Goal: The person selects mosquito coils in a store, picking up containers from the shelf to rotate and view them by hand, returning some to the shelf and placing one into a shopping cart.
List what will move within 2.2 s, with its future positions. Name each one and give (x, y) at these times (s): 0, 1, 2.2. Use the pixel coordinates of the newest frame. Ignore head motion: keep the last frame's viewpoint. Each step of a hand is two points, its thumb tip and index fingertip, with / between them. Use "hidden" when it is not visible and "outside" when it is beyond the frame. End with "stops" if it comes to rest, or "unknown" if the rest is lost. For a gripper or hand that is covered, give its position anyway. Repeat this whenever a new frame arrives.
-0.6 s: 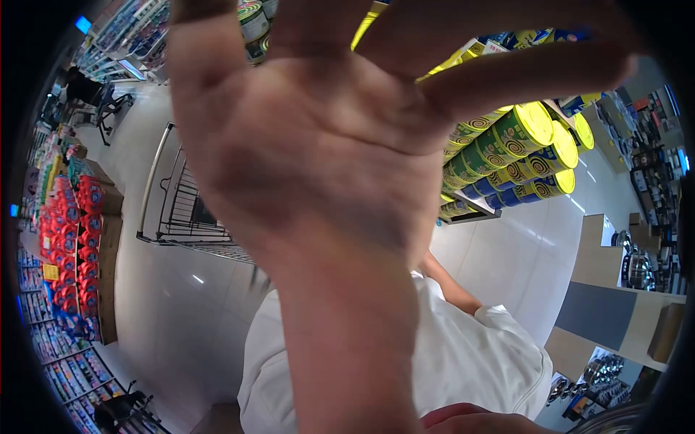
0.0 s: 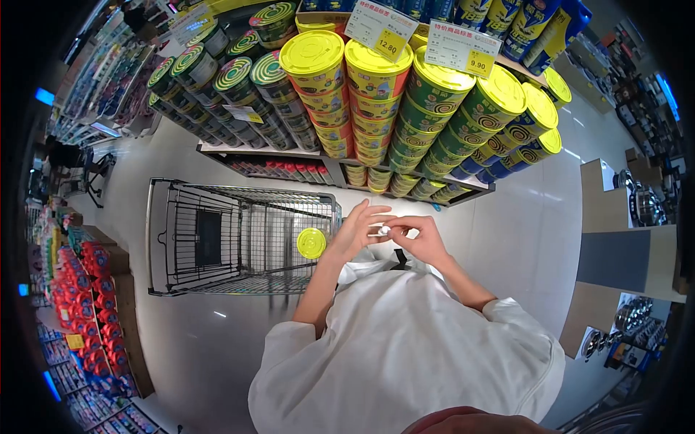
left hand: (370, 202)/(389, 211) (358, 258)/(357, 267) (342, 262)/(341, 274)
right hand: (394, 233)/(388, 223) (426, 259)/(417, 266) (424, 273)/(417, 277)

